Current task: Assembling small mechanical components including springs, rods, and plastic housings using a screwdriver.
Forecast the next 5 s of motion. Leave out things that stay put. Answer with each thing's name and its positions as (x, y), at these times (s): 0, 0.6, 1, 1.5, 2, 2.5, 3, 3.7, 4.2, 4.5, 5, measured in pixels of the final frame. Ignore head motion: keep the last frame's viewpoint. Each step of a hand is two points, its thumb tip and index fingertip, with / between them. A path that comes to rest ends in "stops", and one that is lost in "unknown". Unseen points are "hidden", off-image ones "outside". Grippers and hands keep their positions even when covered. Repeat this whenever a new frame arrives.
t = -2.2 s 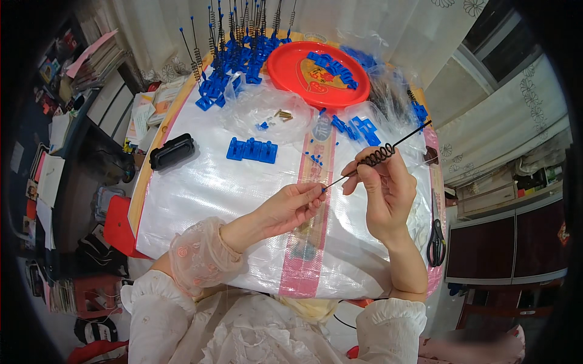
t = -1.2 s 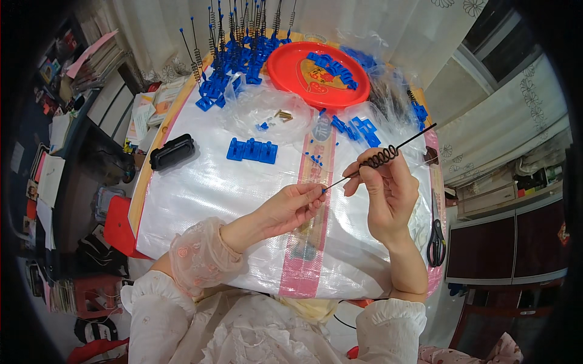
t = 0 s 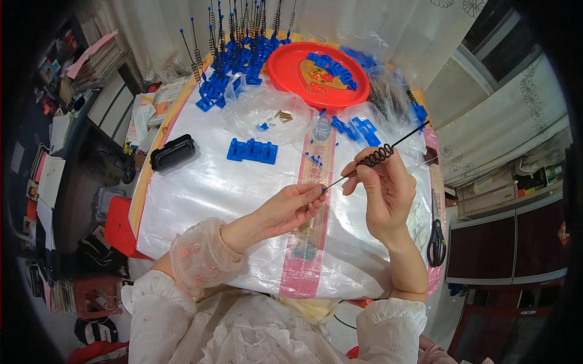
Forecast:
black coiled spring rod: (375, 157) (375, 157) (374, 157) (372, 159) (366, 159) (379, 158) (423, 144) (386, 153) (380, 175) (377, 176) (371, 178)
right hand: (359, 165)/(359, 167) (358, 166)/(359, 166) (356, 167)/(358, 166) (358, 169)/(356, 166) (355, 169)/(352, 166) (360, 167)/(360, 162) (410, 147)/(407, 142) (369, 162)/(368, 158) (364, 180)/(362, 171) (362, 180)/(361, 171) (358, 180)/(358, 174)

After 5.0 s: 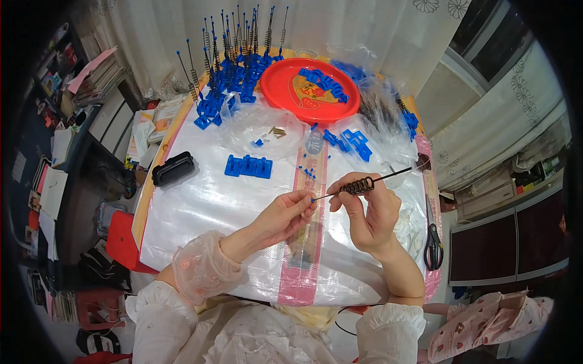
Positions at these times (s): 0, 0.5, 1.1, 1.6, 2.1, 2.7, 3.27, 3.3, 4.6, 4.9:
black coiled spring rod: (357, 187) (356, 185) (353, 183) (347, 181) (357, 179) (354, 179) (351, 179) (349, 180) (339, 169) (340, 169)
right hand: (345, 190)/(344, 184) (345, 188)/(343, 183) (336, 191)/(338, 185) (338, 187)/(336, 181) (345, 184)/(342, 177) (343, 185)/(340, 178) (335, 189)/(338, 182) (334, 190)/(337, 182) (328, 180)/(328, 171) (328, 181)/(328, 172)

